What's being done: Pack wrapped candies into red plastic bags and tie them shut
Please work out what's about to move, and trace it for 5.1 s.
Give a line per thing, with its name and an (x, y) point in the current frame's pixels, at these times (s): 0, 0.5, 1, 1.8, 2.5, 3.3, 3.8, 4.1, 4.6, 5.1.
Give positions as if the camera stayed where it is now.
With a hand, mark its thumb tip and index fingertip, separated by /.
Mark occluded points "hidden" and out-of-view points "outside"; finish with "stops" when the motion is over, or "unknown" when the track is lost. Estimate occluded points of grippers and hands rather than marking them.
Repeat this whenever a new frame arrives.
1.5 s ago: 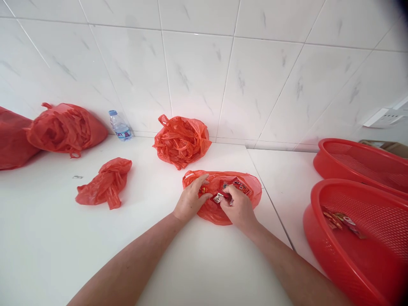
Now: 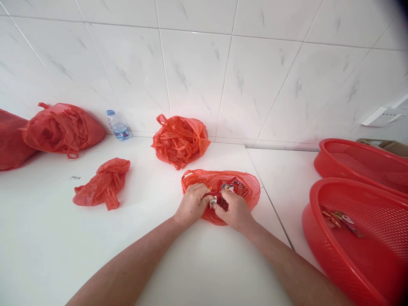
red candy packet with white label: (214, 201) (211, 196) (214, 200) (217, 195) (214, 193) (214, 195) (213, 193) (212, 195) stops
left hand: (210, 194)/(207, 203) (207, 189)/(204, 196) (211, 193)/(212, 189) (208, 192)/(210, 187) (202, 194)/(206, 181) (206, 196)/(214, 184) (205, 191)/(209, 195) (204, 192)/(207, 197) (202, 195)/(204, 200) (198, 186)/(200, 193)
right hand: (217, 203)/(225, 206) (215, 203)/(224, 207) (220, 204)/(224, 208) (228, 197)/(235, 203) (224, 192)/(227, 198) (222, 195)/(216, 193) (222, 195)/(218, 198) (220, 199)/(219, 202) (221, 198)/(221, 204) (221, 196)/(220, 198)

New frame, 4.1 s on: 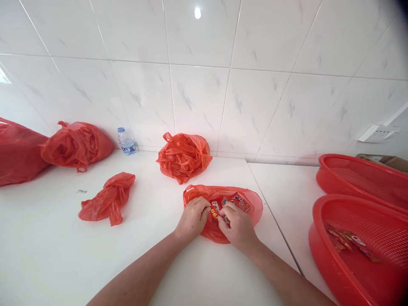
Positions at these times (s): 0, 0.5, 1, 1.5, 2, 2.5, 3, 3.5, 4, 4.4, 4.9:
red and white cartoon candy packet: (226, 202) (226, 202) (226, 202) (229, 210) (224, 205) (224, 205) (223, 205) (216, 212) (221, 216) (221, 213) (220, 209)
left hand: (207, 207)/(210, 213) (205, 210)/(207, 215) (201, 201)/(203, 208) (214, 217)/(212, 211) (204, 212)/(213, 205) (210, 217)/(215, 210) (210, 217)/(215, 210) (206, 201)/(207, 201) (212, 208)/(212, 201) (219, 217)/(214, 196) (219, 220)/(210, 189)
right hand: (223, 215)/(222, 218) (224, 214)/(224, 221) (224, 212)/(223, 214) (232, 202)/(236, 197) (237, 201)/(234, 193) (243, 202)/(243, 196) (230, 204)/(236, 212) (225, 211)/(228, 217) (229, 207)/(227, 210) (231, 205)/(229, 210) (234, 200)/(232, 203)

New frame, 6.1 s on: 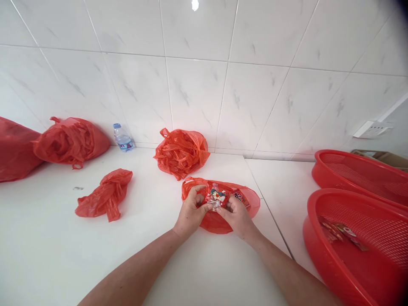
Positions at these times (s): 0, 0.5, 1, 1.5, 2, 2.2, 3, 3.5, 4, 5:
red and white cartoon candy packet: (216, 198) (212, 205) (220, 204) (228, 205) (225, 202) (225, 202) (224, 203) stops
left hand: (211, 203)/(206, 187) (205, 196)/(204, 199) (206, 199)/(206, 194) (210, 211)/(213, 211) (209, 213)/(212, 206) (208, 212)/(212, 202) (207, 208)/(204, 202) (205, 210)/(201, 204) (203, 205)/(200, 205) (200, 201)/(204, 199)
right hand: (217, 207)/(214, 195) (219, 212)/(220, 208) (229, 206)/(237, 210) (235, 197)/(239, 207) (239, 192)/(236, 196) (240, 196)/(240, 193) (235, 196)/(235, 200) (229, 201)/(231, 202) (228, 202)/(230, 203) (222, 201)/(222, 188)

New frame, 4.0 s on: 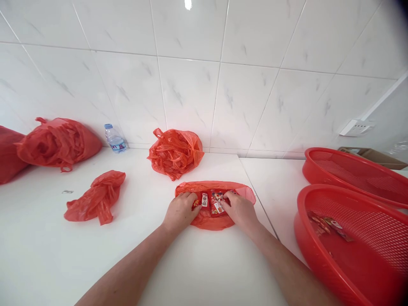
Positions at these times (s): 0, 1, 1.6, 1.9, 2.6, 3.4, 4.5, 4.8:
left hand: (198, 205)/(195, 204) (195, 200)/(199, 198) (195, 199)/(199, 199) (195, 200)/(200, 199) (196, 200)/(200, 200) (192, 201)/(199, 197) (203, 210)/(200, 198) (193, 222)/(191, 202)
right hand: (223, 200)/(224, 201) (216, 200)/(217, 187) (229, 191)/(222, 185) (230, 192)/(224, 185) (230, 192)/(224, 188) (214, 205)/(212, 204) (221, 195)/(218, 196) (230, 194)/(228, 192)

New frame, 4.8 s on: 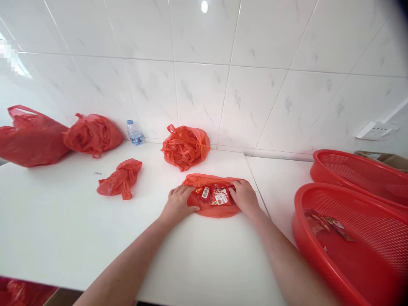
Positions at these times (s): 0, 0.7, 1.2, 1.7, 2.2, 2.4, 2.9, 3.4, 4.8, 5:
red plastic bag with candy packets: (214, 196) (213, 194) (200, 178) (203, 202) (208, 192) (212, 181) (207, 187) (206, 190) (210, 190) (210, 190)
left hand: (197, 206)/(196, 189) (189, 175)/(187, 174) (157, 139)/(155, 141) (152, 178)/(157, 164) unknown
right hand: (232, 186)/(231, 185) (247, 188)/(250, 196) (255, 151)/(254, 156) (260, 172)/(253, 166) (228, 183)/(222, 176) (239, 161)/(230, 158) (226, 162)/(214, 168) (201, 176)/(200, 179) (214, 177)/(210, 177) (214, 176)/(209, 174)

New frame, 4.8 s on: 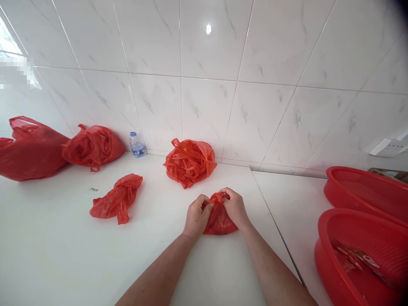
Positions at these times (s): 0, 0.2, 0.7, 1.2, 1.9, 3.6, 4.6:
red plastic bag with candy packets: (219, 216) (219, 216) (220, 214) (223, 207) (201, 226) (14, 237) hidden
small knotted red plastic bag: (117, 199) (117, 199) (117, 199) (117, 199) (117, 199) (79, 210) hidden
left hand: (211, 204)/(210, 208) (210, 205)/(210, 207) (204, 205)/(208, 205) (207, 205)/(208, 204) (197, 217)/(197, 218) (56, 224)/(56, 221) unknown
right hand: (222, 198)/(217, 198) (222, 198)/(216, 194) (230, 191)/(230, 187) (245, 196)/(243, 192) (221, 201)/(220, 204) (219, 199)/(213, 196) (215, 199)/(211, 197)

